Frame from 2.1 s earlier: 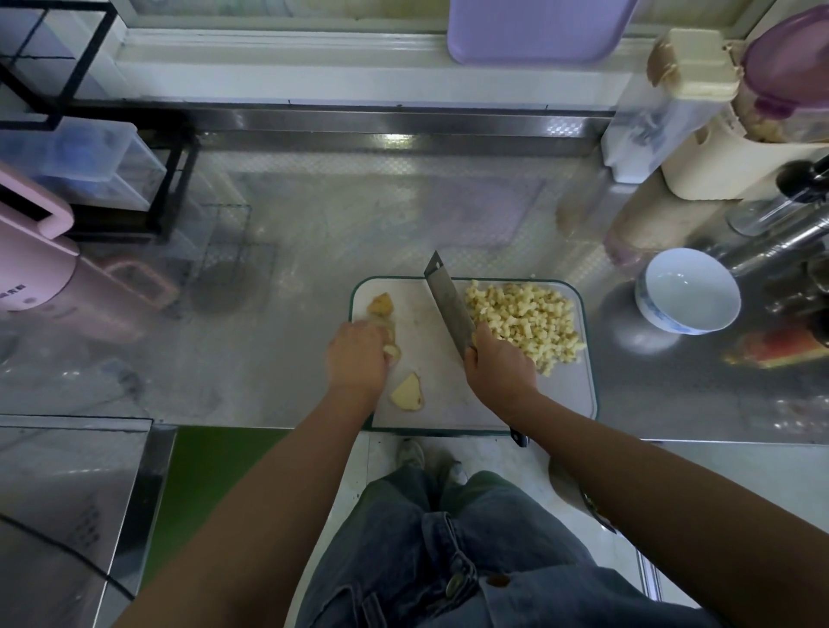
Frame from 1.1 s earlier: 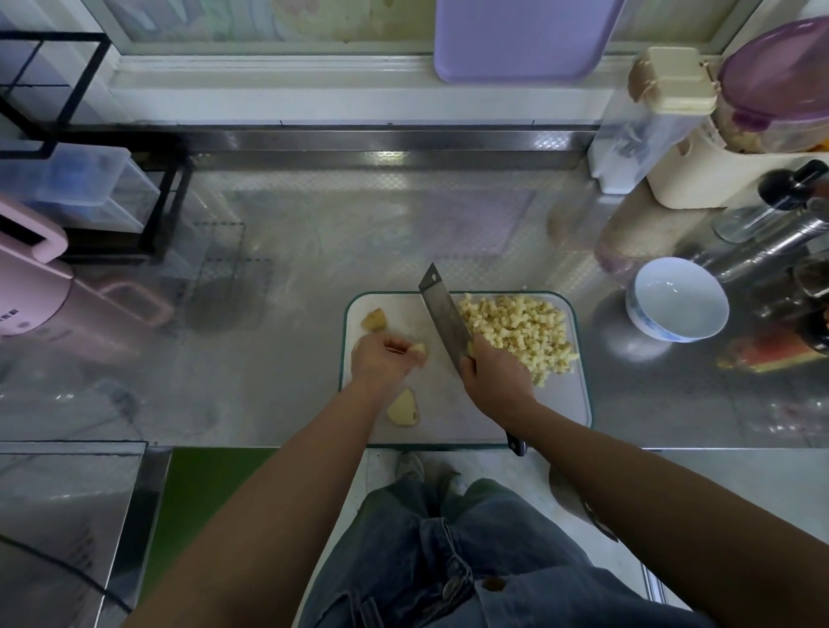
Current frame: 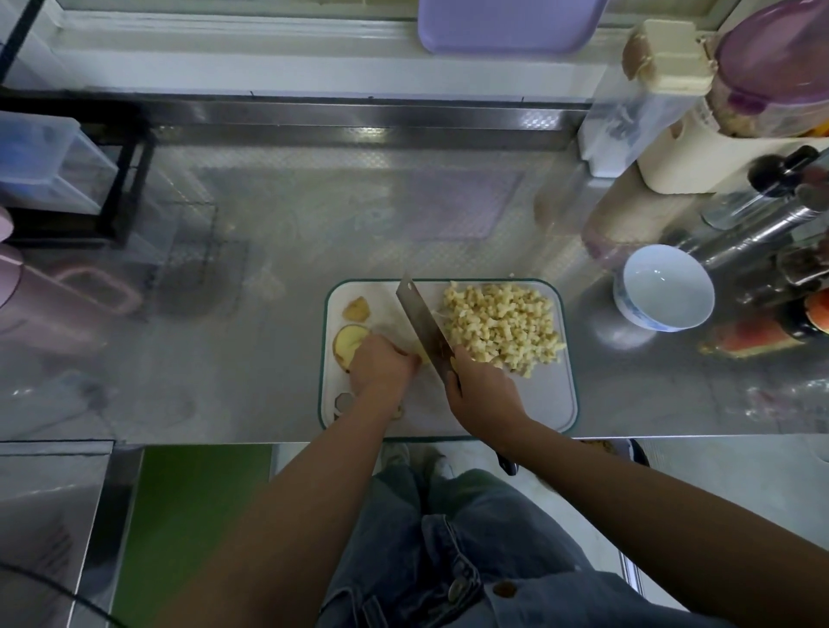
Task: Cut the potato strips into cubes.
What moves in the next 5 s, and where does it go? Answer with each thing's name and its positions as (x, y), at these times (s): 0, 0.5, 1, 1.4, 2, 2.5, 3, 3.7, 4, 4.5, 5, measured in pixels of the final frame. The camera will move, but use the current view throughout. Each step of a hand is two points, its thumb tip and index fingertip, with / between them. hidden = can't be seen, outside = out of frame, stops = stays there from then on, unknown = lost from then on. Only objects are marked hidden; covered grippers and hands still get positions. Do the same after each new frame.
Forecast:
steel cleaver with black handle: (438, 352) (435, 345) (427, 347) (457, 314) (462, 343) (450, 349) (435, 358) (432, 352) (426, 354) (450, 334) (465, 349)
left hand: (419, 354)/(405, 368) (418, 356)/(404, 366) (416, 355)/(405, 363) (418, 356)/(397, 374) (417, 355)/(420, 337) (416, 357)/(412, 353) (410, 353)/(413, 358) (408, 357)/(412, 358) (413, 353)/(413, 359) (409, 359)/(415, 356) (379, 370)/(381, 368)
right hand: (450, 368)/(453, 359) (444, 357)/(449, 347) (437, 359)/(442, 358) (461, 326)/(467, 322) (468, 352)/(475, 353) (459, 360)/(467, 362) (446, 370)/(448, 365) (439, 364)/(445, 363) (437, 367)/(438, 362) (456, 343)/(462, 334) (472, 357)/(479, 357)

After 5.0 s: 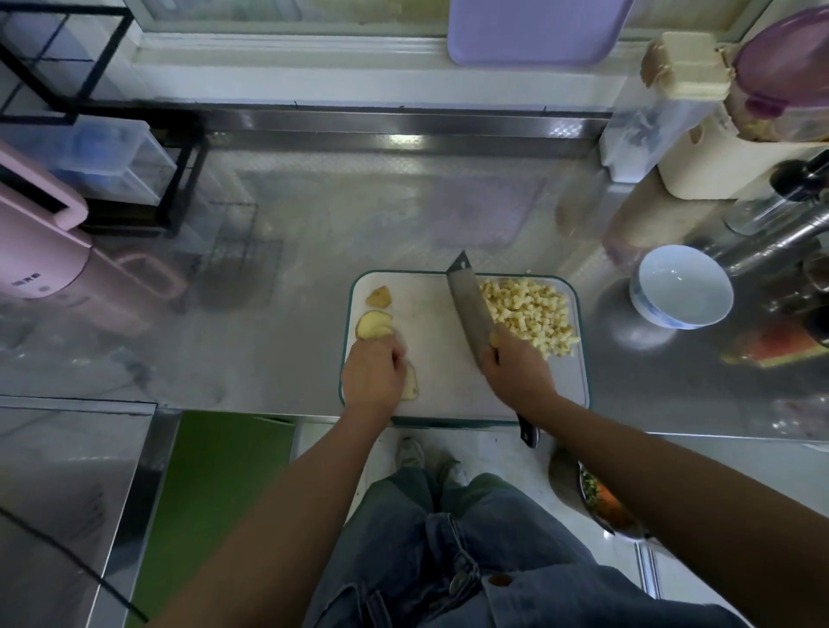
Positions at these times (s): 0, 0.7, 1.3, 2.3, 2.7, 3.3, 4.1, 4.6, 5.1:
steel cleaver with black handle: (481, 337) (447, 350) (456, 318) (456, 315) (455, 315) (454, 314) (457, 320) (456, 311) (452, 308)
triangular potato slice: (408, 383) (403, 383) (404, 385) (404, 385) (404, 385) (404, 385) (409, 387) (408, 335) (405, 332)
small thin potato slice: hidden (374, 324) (378, 322) (375, 320) (374, 315) (398, 369) (410, 376) (409, 331) (408, 327)
left hand: (398, 353)/(400, 351) (400, 384)/(384, 370) (377, 336)/(362, 310) (355, 323)/(361, 317) (373, 317)/(369, 309) (396, 368)/(397, 363) (406, 381)/(398, 375) (411, 310)/(389, 310) (388, 292)/(379, 288)
right hand: (487, 343)/(493, 345) (457, 358)/(461, 355) (462, 330)/(469, 325) (463, 328)/(471, 330) (464, 327)/(470, 328) (462, 325)/(469, 320) (466, 330)/(472, 334) (462, 315)/(468, 315) (460, 317)/(467, 317)

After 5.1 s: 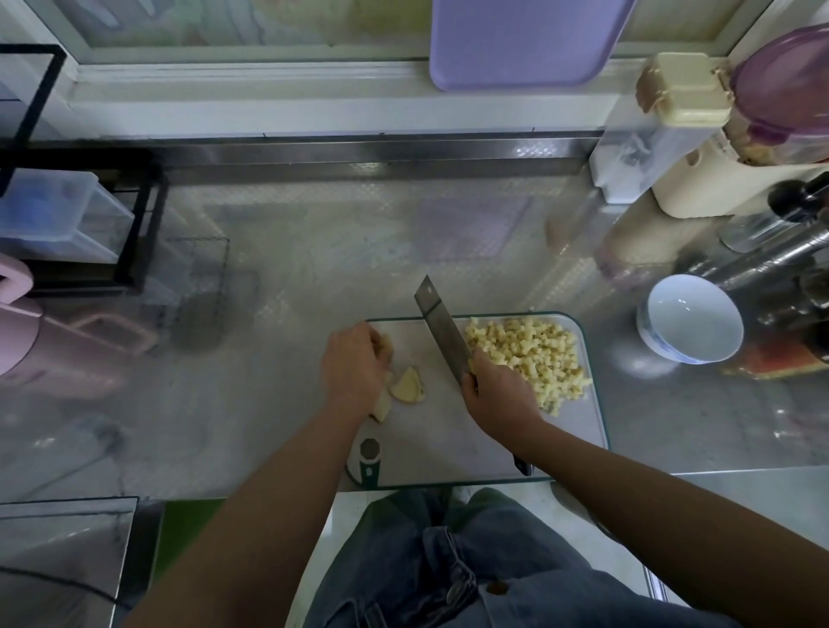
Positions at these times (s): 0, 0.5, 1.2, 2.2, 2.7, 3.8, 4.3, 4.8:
steel cleaver with black handle: (457, 359) (460, 367) (468, 405) (478, 408) (473, 409) (461, 404) (465, 406) (458, 402)
triangular potato slice: (408, 387) (411, 385) (443, 403) (443, 398) (449, 417) stops
left hand: (386, 346)/(376, 341) (413, 381)/(396, 371) (425, 399)/(422, 388) (445, 412)/(435, 387) (440, 413)/(432, 408) stops
right hand: (467, 369)/(474, 367) (469, 375)/(474, 369) (477, 412)/(487, 416) (492, 423)/(495, 418) (483, 422)/(487, 413) (474, 419)/(475, 409) (475, 414)/(478, 406) (469, 414)/(470, 404)

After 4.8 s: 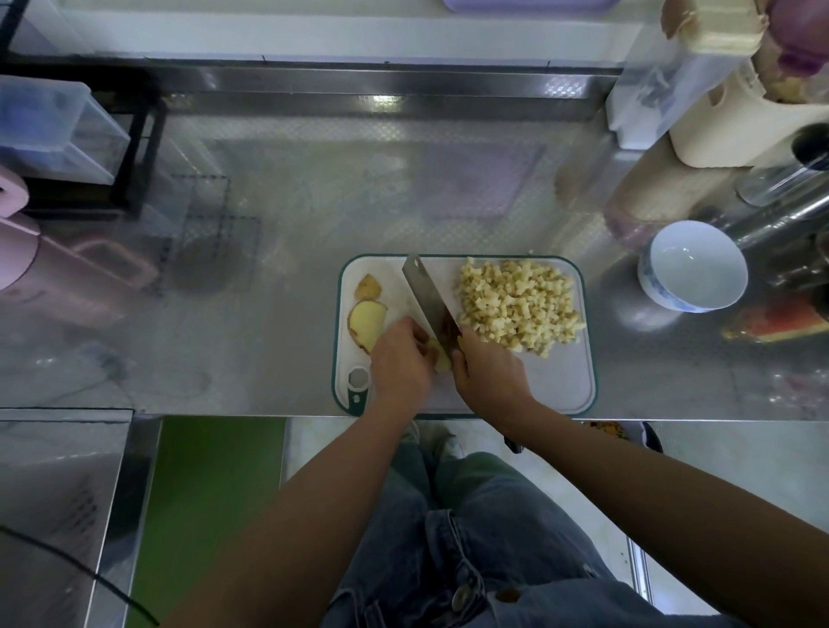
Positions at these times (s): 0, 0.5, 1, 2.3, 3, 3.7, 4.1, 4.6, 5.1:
steel cleaver with black handle: (448, 337) (450, 349) (439, 335) (488, 321) (465, 344) (456, 329) (445, 342) (449, 325) (429, 338)
left hand: (426, 346)/(422, 340) (426, 344)/(423, 341) (427, 338)/(423, 341) (442, 361)/(454, 339) (431, 350)/(424, 334) (428, 349)/(423, 336) (421, 347)/(422, 346) stops
right hand: (458, 348)/(460, 341) (459, 360)/(464, 358) (446, 342)/(452, 339) (494, 334)/(495, 330) (474, 352)/(485, 357) (464, 339)/(470, 339) (455, 351)/(459, 345) (456, 336)/(464, 336) (439, 350)/(443, 332)

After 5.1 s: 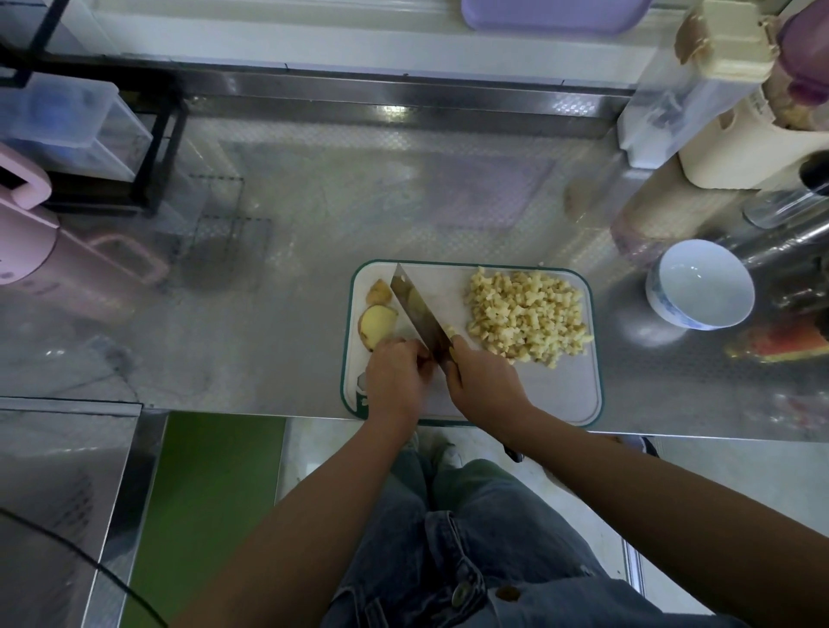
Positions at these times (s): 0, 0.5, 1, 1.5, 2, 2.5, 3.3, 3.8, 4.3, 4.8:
steel cleaver with black handle: (439, 344) (463, 331) (448, 366) (468, 360) (506, 354) (520, 370) (481, 363) (464, 336) (463, 335) (465, 349)
large round potato slice: (378, 326) (378, 326) (378, 326) (378, 326) (378, 326) (378, 326) (378, 326) (382, 324) (434, 347) (436, 348)
left hand: (426, 353)/(427, 355) (427, 351)/(429, 349) (408, 356)/(405, 362) (421, 363)/(407, 354) (431, 381)/(407, 352) (430, 393)/(393, 360) (395, 379)/(378, 365) (378, 328)/(365, 311) (421, 339)/(407, 343) (428, 337)/(414, 342)
right hand: (449, 357)/(452, 340) (469, 341)/(476, 335) (456, 377)/(461, 372) (481, 367)/(484, 358) (515, 362)/(520, 365) (529, 379)/(533, 376) (496, 377)/(493, 363) (474, 344)/(483, 348) (474, 343)/(478, 345) (475, 358)/(480, 357)

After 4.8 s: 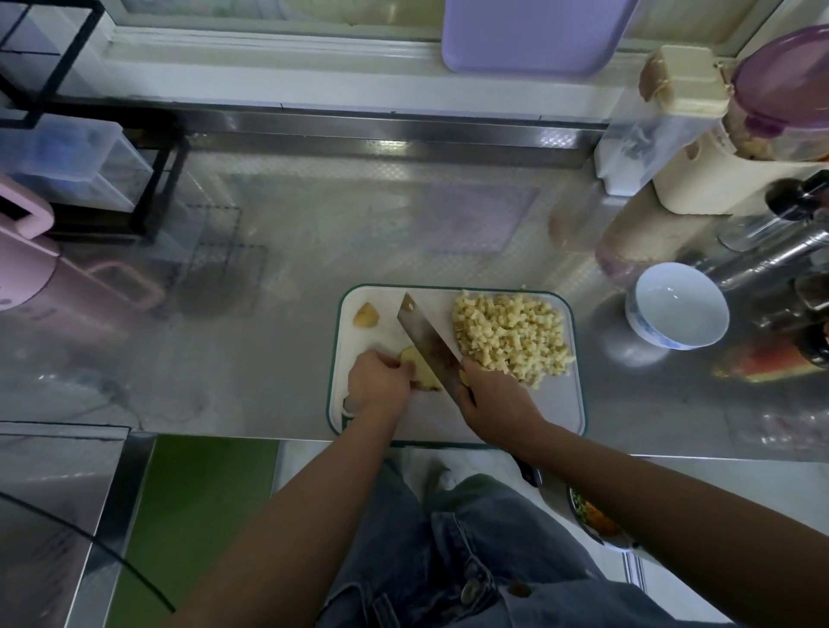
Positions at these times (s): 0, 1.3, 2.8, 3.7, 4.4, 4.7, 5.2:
steel cleaver with black handle: (448, 370) (436, 358) (426, 364) (426, 369) (442, 364) (438, 353) (436, 363)
large round potato slice: (421, 369) (419, 369) (414, 374) (412, 373) (431, 378) stops
left hand: (412, 359)/(400, 363) (414, 363)/(405, 366) (407, 360)/(406, 369) (404, 364)/(406, 371) (426, 358)/(426, 370) (425, 360)/(423, 369) (418, 321)/(418, 345)
right hand: (458, 379)/(463, 378) (444, 369)/(450, 363) (434, 373)/(442, 373) (434, 378)/(442, 378) (451, 377)/(458, 373) (446, 364)/(453, 359) (444, 384)/(445, 365)

